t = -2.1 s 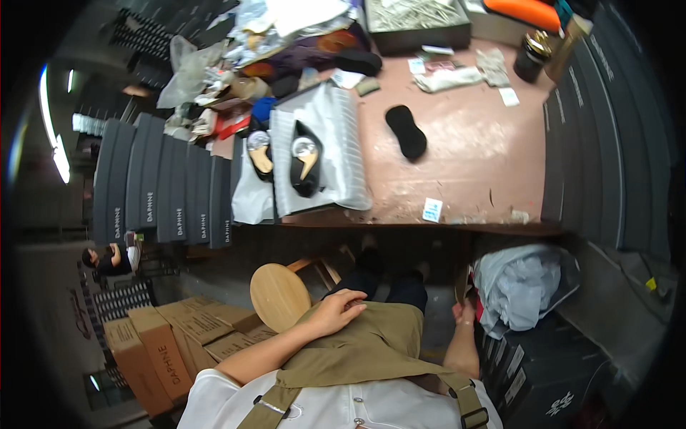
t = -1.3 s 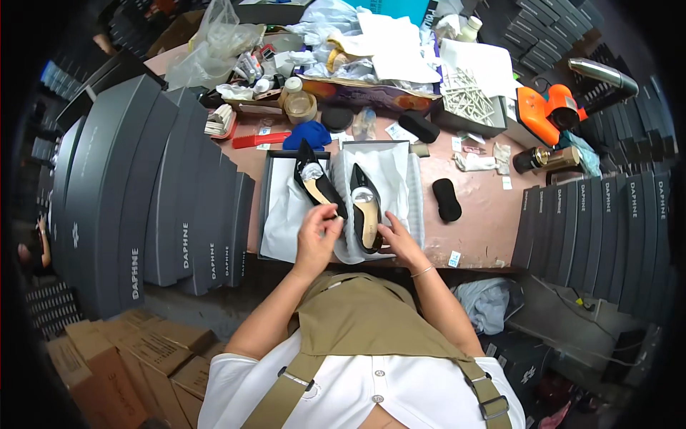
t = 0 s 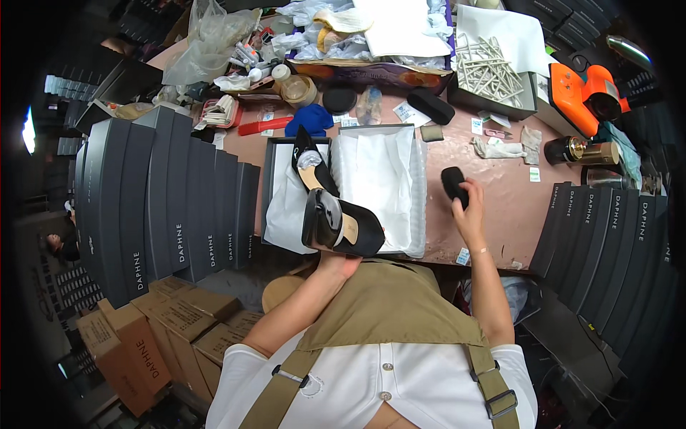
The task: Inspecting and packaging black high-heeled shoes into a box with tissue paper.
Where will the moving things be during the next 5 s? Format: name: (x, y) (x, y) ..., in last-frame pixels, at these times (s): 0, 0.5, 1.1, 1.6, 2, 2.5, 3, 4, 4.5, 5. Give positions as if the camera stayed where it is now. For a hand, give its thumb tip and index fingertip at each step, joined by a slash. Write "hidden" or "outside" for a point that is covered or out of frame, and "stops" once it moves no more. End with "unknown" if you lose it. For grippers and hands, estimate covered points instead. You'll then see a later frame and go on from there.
black high-heeled shoe: (342, 225) (346, 175) (372, 215) (350, 189) (333, 164) (379, 182) (383, 196) (386, 203) (384, 201) (388, 197)
black high-heeled shoe: (312, 164) (312, 164) (312, 164) (312, 164) (312, 164) (312, 164) (319, 191) (342, 207) stops
black oval sponge: (454, 187) (395, 225) (409, 241) (368, 278) (442, 199) (466, 194) stops
left hand: (334, 216)/(352, 212) (329, 185)/(345, 182) (351, 192)/(387, 190) (341, 170)/(360, 165) (343, 177)/(344, 159) (317, 196)/(304, 183) (297, 225)/(293, 192) (329, 238)/(318, 211) (333, 243)/(315, 213) (320, 235)/(312, 197)
right hand: (458, 200)/(462, 184) (392, 240)/(393, 212) (408, 238)/(398, 232) (386, 282)/(369, 264) (445, 213)/(446, 196) (387, 205)/(402, 176) (402, 217)/(408, 182) (403, 222)/(408, 197) (399, 225)/(414, 195) (420, 214)/(415, 186)

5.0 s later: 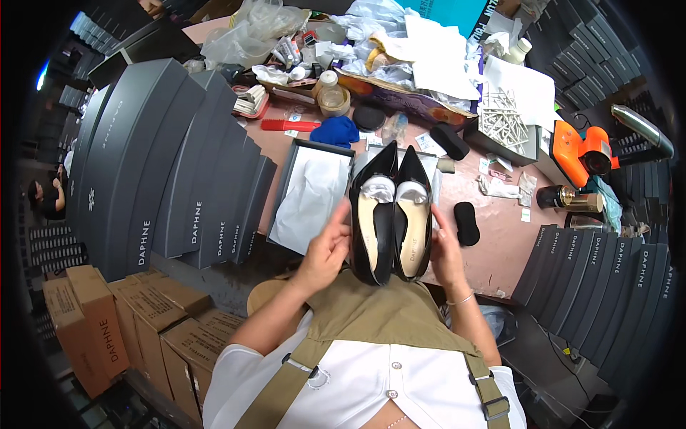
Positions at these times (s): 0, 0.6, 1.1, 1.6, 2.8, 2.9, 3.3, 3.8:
black high-heeled shoe: (412, 214) (408, 207) (415, 224) (439, 231) (497, 229) stops
black high-heeled shoe: (373, 214) (365, 204) (379, 215) (394, 221) (395, 244) (394, 237) (387, 223) (357, 198)
black oval sponge: (466, 223) (466, 223) (466, 223) (466, 223) (404, 215) (436, 184) (457, 194) (459, 189)
left hand: (345, 240)/(345, 202) (356, 223)/(354, 205) (368, 217)/(374, 199) (384, 213)/(390, 199) (396, 240)/(393, 205) (393, 237)/(391, 203) (384, 236)/(382, 196) (356, 208)/(356, 193)
right hand: (437, 234)/(432, 208) (422, 230)/(414, 218) (435, 224)/(417, 219) (451, 240)/(445, 222) (419, 239)/(407, 226) (447, 198)/(439, 182) (439, 201)/(451, 173) (378, 286)/(395, 215)

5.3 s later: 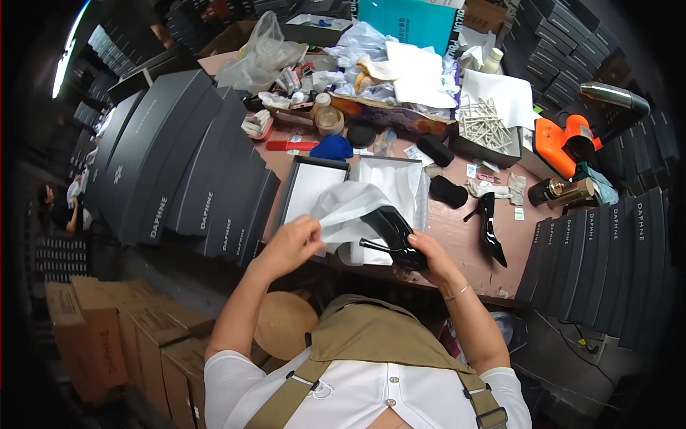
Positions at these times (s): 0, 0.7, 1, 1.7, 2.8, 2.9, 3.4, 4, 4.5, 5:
black high-heeled shoe: (490, 228) (490, 228) (490, 228) (490, 228) (490, 228) (490, 228) (490, 228) (486, 220) (472, 235) (470, 237)
black high-heeled shoe: (394, 236) (396, 272) (392, 262) (392, 267) hidden hidden hidden hidden hidden hidden
white tissue shoe bag: (345, 210) (334, 222) (326, 210) (351, 201) (431, 235) (426, 253) (440, 218) hidden hidden hidden
white tissue shoe bag: (391, 188) (391, 188) (391, 188) (391, 188) (391, 188) (391, 188) (395, 156) (381, 180) (382, 181) (388, 182)
left hand: (326, 246)/(315, 239) (348, 271)/(368, 247) (342, 267)/(365, 240) (351, 259)/(378, 239) (391, 270)/(395, 230) (388, 270)/(407, 229) (374, 140)/(376, 147) (361, 219)/(357, 210) (355, 229)/(363, 208) (355, 215)/(370, 197)
right hand: (411, 236)/(394, 241) (433, 259)/(404, 274) (425, 258)/(394, 257) (413, 263)/(392, 254) (426, 242)/(419, 231) (429, 257)/(416, 249) (427, 244)/(422, 231) (479, 238)/(487, 229) (462, 267)/(479, 252) (463, 257)/(467, 256)

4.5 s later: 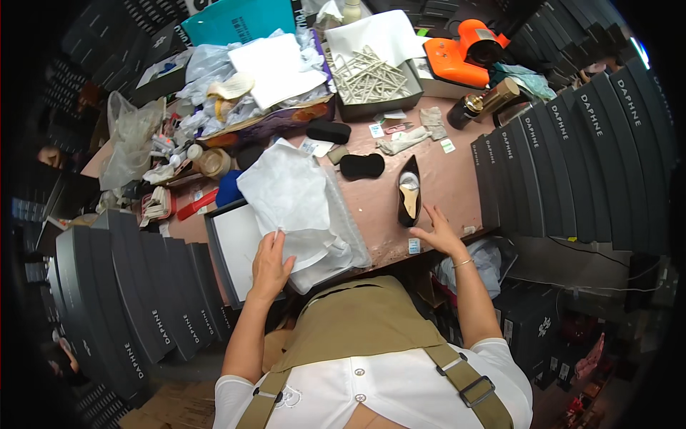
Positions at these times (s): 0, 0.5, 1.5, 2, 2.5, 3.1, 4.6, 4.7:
black high-heeled shoe: (408, 193) (405, 202) (353, 240) (377, 247) hidden hidden hidden hidden
white tissue shoe bag: (287, 198) (291, 199) (279, 211) (327, 214) (407, 215) (411, 208) (353, 248) (346, 245)
white ribbed foam sheet: (344, 236) (344, 236) (344, 236) (344, 236) (344, 236) (321, 233) (297, 208) (297, 208)
left hand: (289, 257)/(284, 234) (281, 245)/(284, 221) (298, 256)/(305, 219) (339, 272)/(361, 238) (397, 302)/(427, 289) (285, 282)/(289, 282) (338, 251)/(338, 220) (326, 258)/(322, 221)
right hand: (413, 230)/(424, 205) (405, 229)/(411, 223) (404, 225)/(367, 231) (400, 241)/(377, 228) (397, 225)/(399, 209) (313, 251)/(313, 231) (365, 308)/(341, 299) (375, 294)/(351, 281)

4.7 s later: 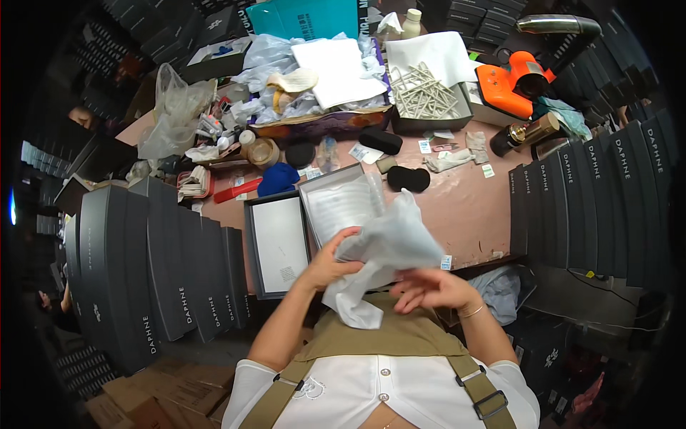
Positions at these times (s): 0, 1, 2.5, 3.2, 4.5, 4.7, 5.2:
white tissue shoe bag: (384, 252) (355, 225) hidden hidden hidden hidden hidden
gray shoebox base: (344, 218) (351, 228) (341, 235) (362, 197) hidden hidden hidden
gray DAPHNE shoebox lid: (279, 245) (279, 245) (336, 231) (381, 201) hidden hidden hidden
gray shoebox base: hidden hidden hidden hidden (147, 345) (154, 275) (199, 314)
gray DAPHNE shoebox lid: (107, 279) (107, 279) (107, 279) (107, 279) (107, 279) (118, 251) (147, 267)
left hand: (365, 262)/(365, 226) (314, 249)/(301, 237) (314, 244)/(315, 239) (325, 228)/(351, 211) (105, 363)/(82, 357) (93, 319)/(93, 315) (135, 322)/(137, 340)
right hand: (412, 301)/(389, 286) (394, 232)/(393, 234) (362, 217)/(370, 208) (404, 287)/(425, 226) unknown

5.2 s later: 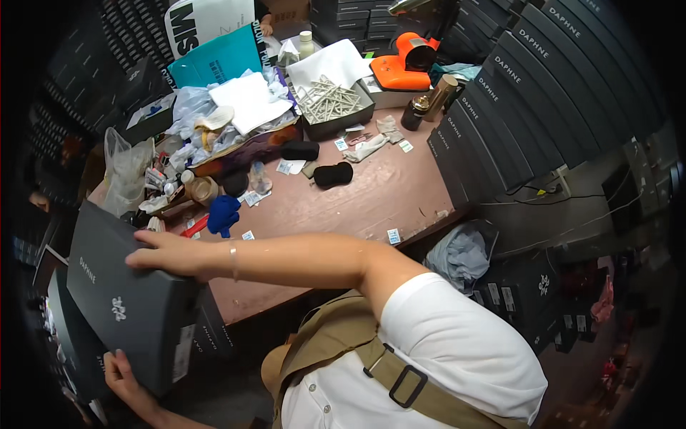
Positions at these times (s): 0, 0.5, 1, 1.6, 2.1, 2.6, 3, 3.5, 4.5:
gray shoebox base: (171, 327) (315, 248) (306, 237) stops
gray DAPHNE shoebox lid: (120, 295) (310, 243) (260, 269) (223, 266) (227, 274) stops
white ribbed foam sheet: hidden hidden (312, 238) (312, 238) (312, 238) (312, 238) (312, 238) (280, 243) (256, 258)
left hand: (118, 350)/(123, 371) (285, 260)/(292, 261) (256, 271)/(229, 259) (246, 247)/(234, 233) (275, 230)/(266, 220) (272, 235)/(264, 225) (309, 264)/(299, 245) (368, 269)/(369, 249) (289, 264)/(290, 259)
right hand: (130, 262)/(138, 241) (332, 226)/(338, 234) (292, 297)/(284, 277) (556, 71)/(608, 49) unknown

